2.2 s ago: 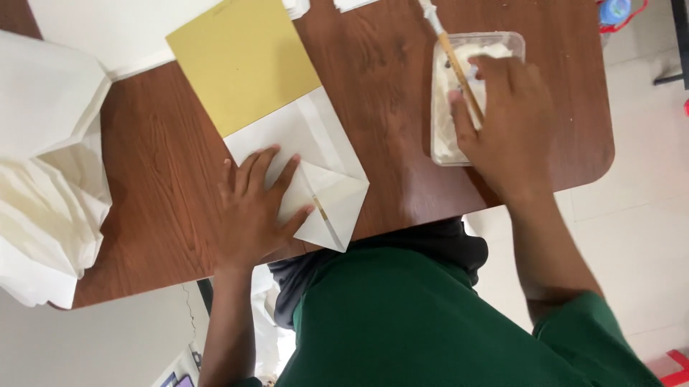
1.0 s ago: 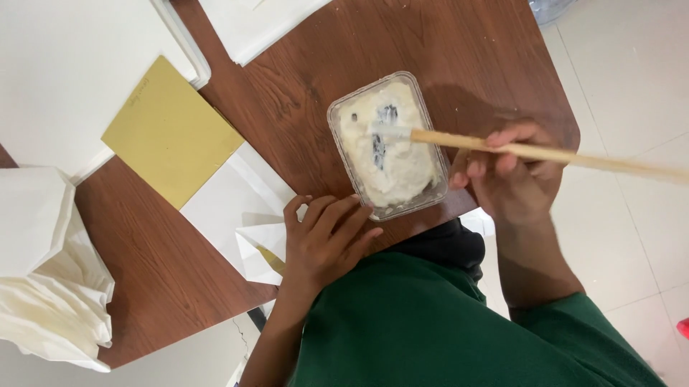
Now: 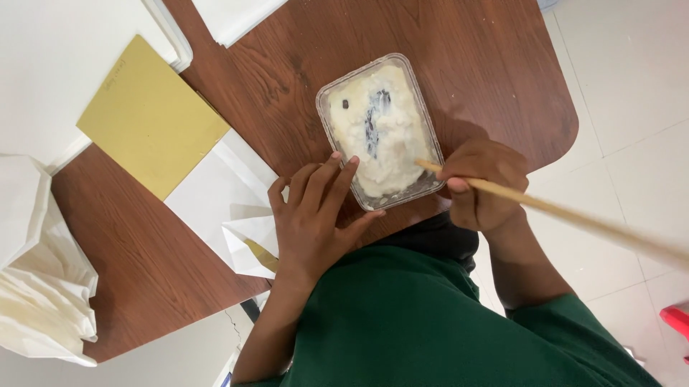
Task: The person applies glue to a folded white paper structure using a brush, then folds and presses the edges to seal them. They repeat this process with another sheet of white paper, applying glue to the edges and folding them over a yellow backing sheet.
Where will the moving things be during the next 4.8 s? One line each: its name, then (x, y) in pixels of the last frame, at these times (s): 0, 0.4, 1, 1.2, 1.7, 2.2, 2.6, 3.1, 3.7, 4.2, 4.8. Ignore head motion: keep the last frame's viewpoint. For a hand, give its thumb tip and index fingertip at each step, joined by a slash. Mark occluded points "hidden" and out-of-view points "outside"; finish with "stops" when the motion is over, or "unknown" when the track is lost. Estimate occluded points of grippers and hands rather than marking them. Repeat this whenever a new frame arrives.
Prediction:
long wooden glue brush: (522, 199) (524, 213) (521, 200) (537, 170) (544, 111) (516, 153) (426, 193) (329, 271) (298, 218) (302, 294) (299, 290)
left hand: (385, 205)/(353, 161) (384, 205)/(353, 163) (386, 206)/(354, 164) (385, 206)/(354, 164) (385, 206)/(351, 165) (226, 217)/(218, 214) (231, 222)/(221, 225) (236, 214)/(223, 212) (236, 213)/(222, 212) (234, 209)/(223, 206) (235, 209)/(223, 205)
right hand: (456, 179)/(446, 173) (446, 177)/(443, 168) (449, 182)/(432, 175) (485, 177)/(457, 176) (503, 124)/(475, 138) (535, 146)/(508, 152) (409, 195)/(403, 189) (266, 261)/(285, 245) (253, 237)/(257, 225) (257, 271)/(266, 256) (252, 263)/(262, 251)

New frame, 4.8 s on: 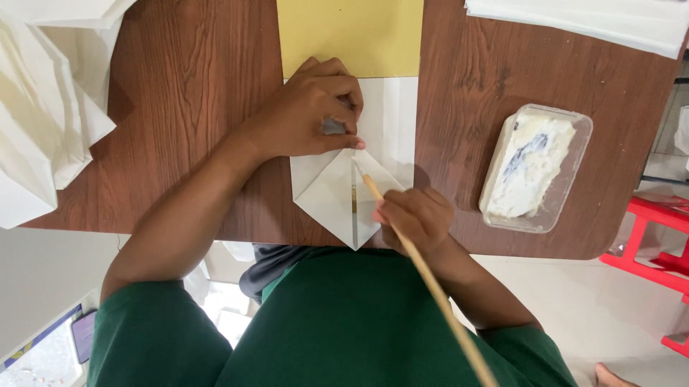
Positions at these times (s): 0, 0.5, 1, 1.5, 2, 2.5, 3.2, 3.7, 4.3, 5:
long wooden glue brush: (420, 263) (437, 259) (464, 259) (523, 151) (494, 227) (476, 200) (521, 173) (505, 219) (442, 260) (481, 270)
folded white paper bag with yellow insert: (353, 134) (352, 133) (352, 134) (353, 132) (352, 134) (352, 133) (352, 134) (351, 133) (354, 134) (367, 135)
left hand: (365, 149)/(352, 138) (365, 149)/(352, 138) (364, 149)/(354, 140) (364, 149)/(350, 139) (357, 138)/(350, 138) (359, 136)/(349, 138) (358, 133)/(351, 138) (356, 133)/(348, 138) (356, 136)/(354, 138) (377, 146)/(364, 122)
right hand: (373, 214)/(382, 206) (385, 218)/(389, 208) (409, 219)/(404, 209) (443, 161)/(429, 167) (422, 189)/(410, 180) (401, 168)/(395, 161) (432, 178)/(418, 181) (428, 196)/(413, 187) (392, 215)/(397, 205) (455, 239)/(456, 234)

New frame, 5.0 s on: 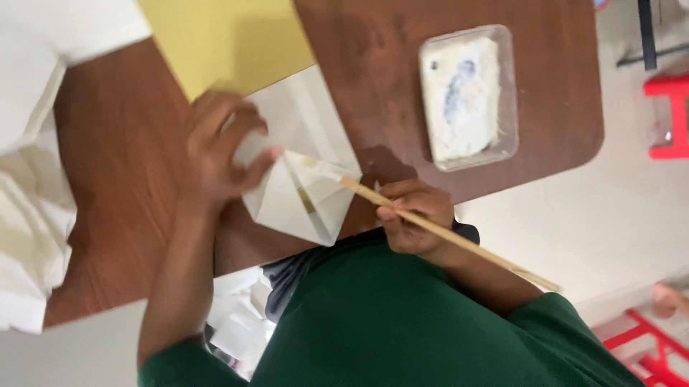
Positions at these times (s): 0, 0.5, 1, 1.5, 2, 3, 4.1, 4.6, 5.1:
long wooden glue brush: (425, 224) (457, 182) (471, 117) (466, 95) stops
left hand: (281, 148)/(266, 132) (384, 131)/(379, 137) (434, 39)/(435, 35) (325, 81)/(326, 54) (262, 181)/(260, 184) (265, 188)/(261, 192) (265, 191)/(272, 191) (257, 195)/(269, 196) (258, 194)/(270, 198)
right hand: (385, 204)/(387, 198) (509, 207)/(501, 193) (522, 176)/(527, 174) (569, 185)/(587, 175) (341, 186)/(331, 175) (324, 157)/(319, 156) (331, 156)/(319, 163) (307, 183)/(301, 195) (300, 193)/(310, 199)

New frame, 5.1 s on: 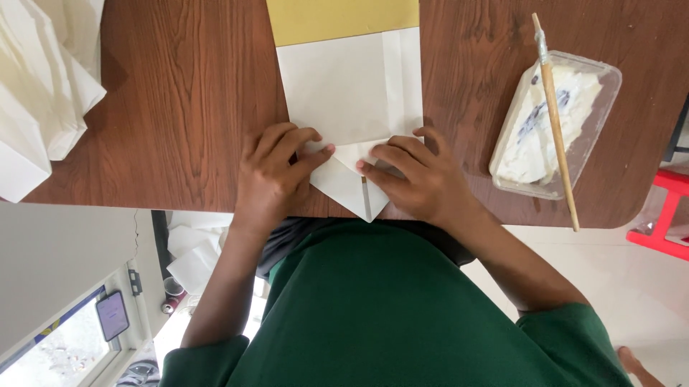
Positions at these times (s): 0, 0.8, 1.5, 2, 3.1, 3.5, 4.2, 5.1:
folded white paper bag with yellow insert: (353, 108) (354, 106) (355, 111) (358, 111) (368, 122) (368, 123) (364, 113) (363, 112)
left hand: (316, 145)/(324, 154) (354, 165)/(331, 150) (334, 173)/(332, 151) (336, 169)/(315, 132) (346, 211)/(349, 215) (348, 204)/(347, 202) (359, 182)/(351, 191) (362, 171)/(347, 184)
right hand: (363, 161)/(368, 170) (369, 190)/(355, 162) (371, 213)/(355, 177) (399, 165)/(410, 130) (384, 212)/(382, 215) (383, 210)/(393, 201) (383, 182)/(395, 189) (382, 183)/(403, 173)

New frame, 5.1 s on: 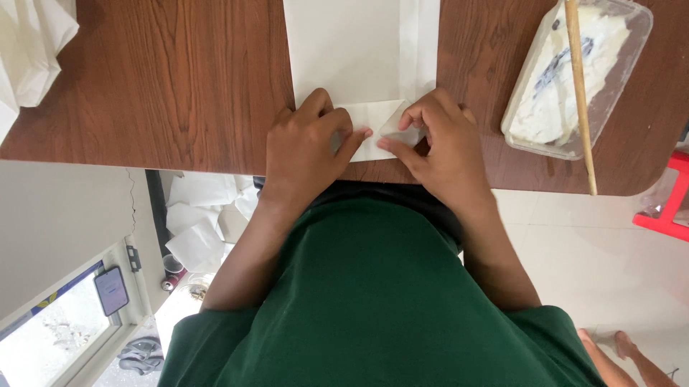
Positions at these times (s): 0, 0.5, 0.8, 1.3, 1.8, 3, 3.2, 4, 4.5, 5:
long wooden glue brush: (579, 81) (579, 81) (579, 81) (579, 81) (579, 81) outside outside outside outside outside
folded white paper bag with yellow insert: (363, 65) (363, 67) (358, 61) (357, 66) (352, 65) outside stops
left hand: (360, 127)/(344, 140) (362, 126)/(339, 137) (351, 117)/(335, 134) (362, 186)/(340, 139) (335, 116)/(286, 70) (521, 149)/(552, 51) (539, 161)/(598, 6) (525, 159)/(584, 8) (525, 159)/(581, 5) (527, 157)/(580, 2)
right hand: (382, 140)/(405, 128) (366, 148)/(398, 121) (398, 114)/(404, 110) (370, 187)/(391, 113) (411, 118)/(433, 77) (678, 94)/outside outside (646, 138)/(602, 138) (645, 146)/(604, 144) (655, 139)/(617, 139)

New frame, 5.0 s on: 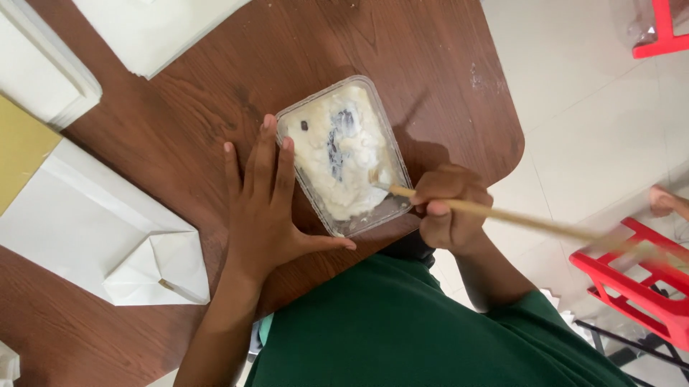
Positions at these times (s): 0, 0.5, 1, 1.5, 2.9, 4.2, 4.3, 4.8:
long wooden glue brush: (511, 218) (511, 244) (528, 157) (487, 195) (270, 376) (282, 282) (257, 272) (298, 318)
folded white paper bag with yellow insert: (99, 226) (99, 226) (99, 226) (86, 234) (173, 180) (175, 181) stops
left hand: (363, 247)/(288, 139) (363, 247)/(286, 140) (379, 232)/(292, 146) (149, 299)/(168, 296) (176, 300)/(169, 289) (194, 297)/(166, 287) (197, 296)/(166, 286) (184, 307)/(160, 292)
right hand: (433, 202)/(419, 196) (428, 214)/(410, 199) (507, 157)/(480, 162) (496, 187)/(464, 192) (215, 365)/(220, 339) (258, 289)/(259, 280) (238, 276)/(243, 270) (273, 312)/(272, 297)

